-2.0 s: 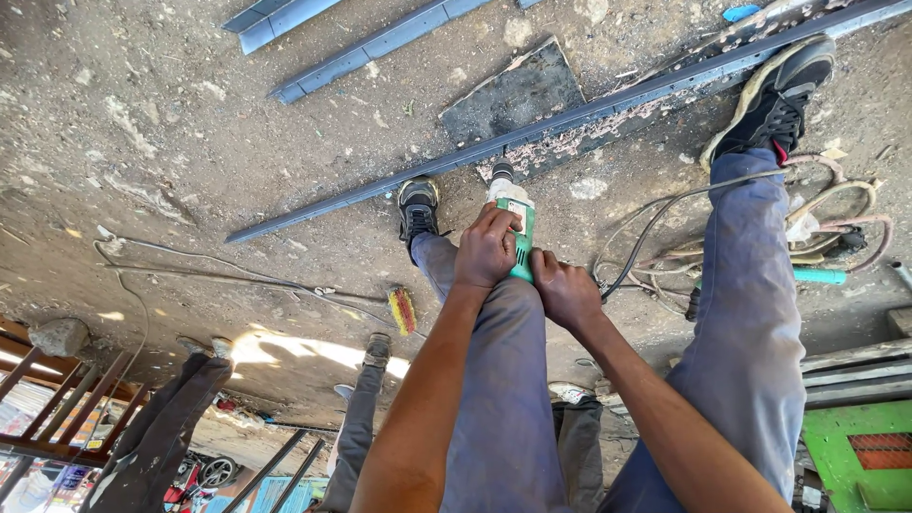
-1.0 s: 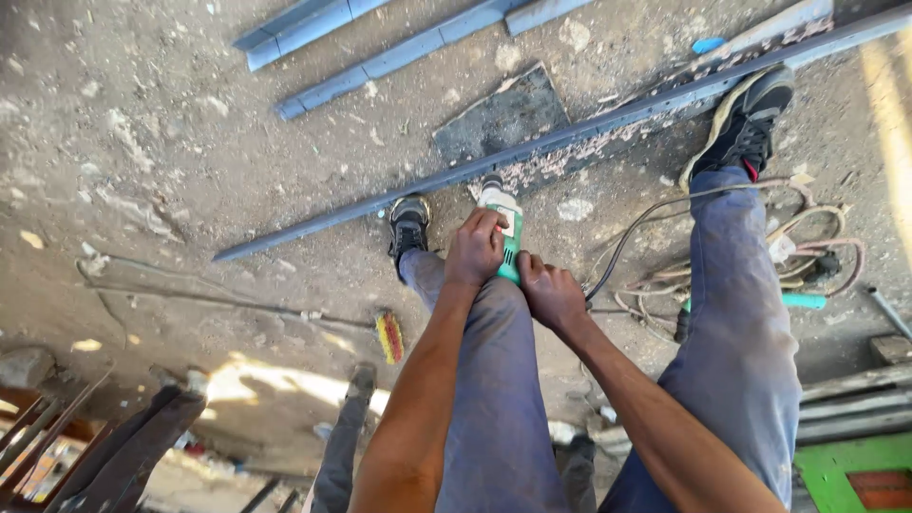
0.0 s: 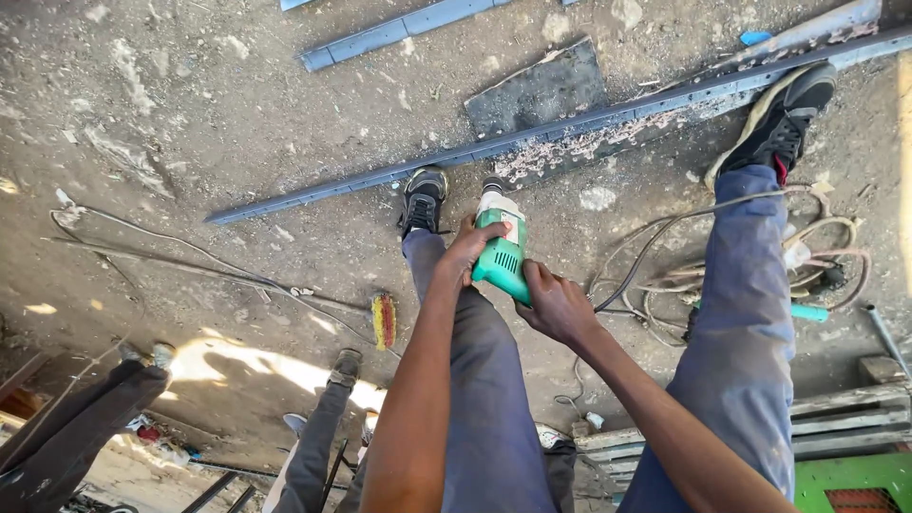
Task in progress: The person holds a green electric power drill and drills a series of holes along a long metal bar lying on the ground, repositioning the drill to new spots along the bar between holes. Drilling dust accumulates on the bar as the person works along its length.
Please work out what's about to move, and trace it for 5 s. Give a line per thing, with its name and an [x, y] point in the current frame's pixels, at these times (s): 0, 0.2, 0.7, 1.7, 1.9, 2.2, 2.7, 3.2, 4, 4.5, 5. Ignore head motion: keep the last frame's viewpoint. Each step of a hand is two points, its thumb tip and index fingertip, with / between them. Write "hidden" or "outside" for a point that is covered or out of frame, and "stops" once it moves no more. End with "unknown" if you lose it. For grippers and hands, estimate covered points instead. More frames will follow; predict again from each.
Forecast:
green electric power drill: [502, 248] [495, 235] [493, 224] [491, 217] [490, 216] [491, 219] [484, 225] [490, 214] [489, 214] [497, 213] [499, 211]
left hand: [515, 228]/[484, 216] [509, 219]/[477, 202] [509, 209]/[482, 195] [507, 200]/[475, 190] [504, 200]/[475, 192] [509, 204]/[481, 193] [499, 208]/[469, 196] [487, 207]/[483, 192] [480, 213]/[489, 214] [491, 211]/[499, 211] [501, 213]/[506, 210]
right hand: [519, 308]/[528, 272] [511, 296]/[519, 258] [510, 283]/[518, 251] [507, 279]/[516, 250] [503, 279]/[514, 250] [507, 281]/[517, 252] [498, 289]/[506, 256] [509, 273]/[507, 254] [510, 272]/[505, 253] [518, 271]/[514, 251] [516, 267]/[517, 252]

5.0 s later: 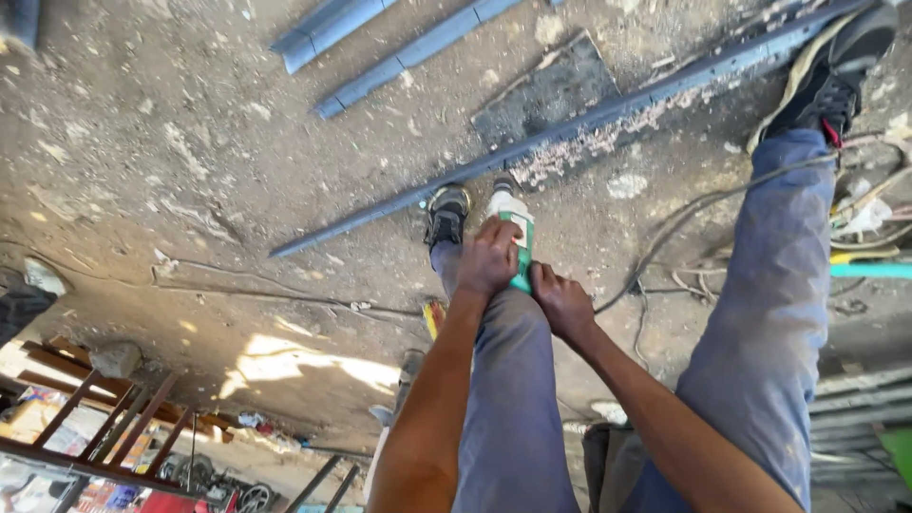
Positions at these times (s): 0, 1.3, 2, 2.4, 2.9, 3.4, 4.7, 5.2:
left hand: [513, 240]/[519, 236] [497, 240]/[507, 242] [490, 242]/[482, 239] [497, 233]/[499, 229] [496, 229]/[498, 223] stops

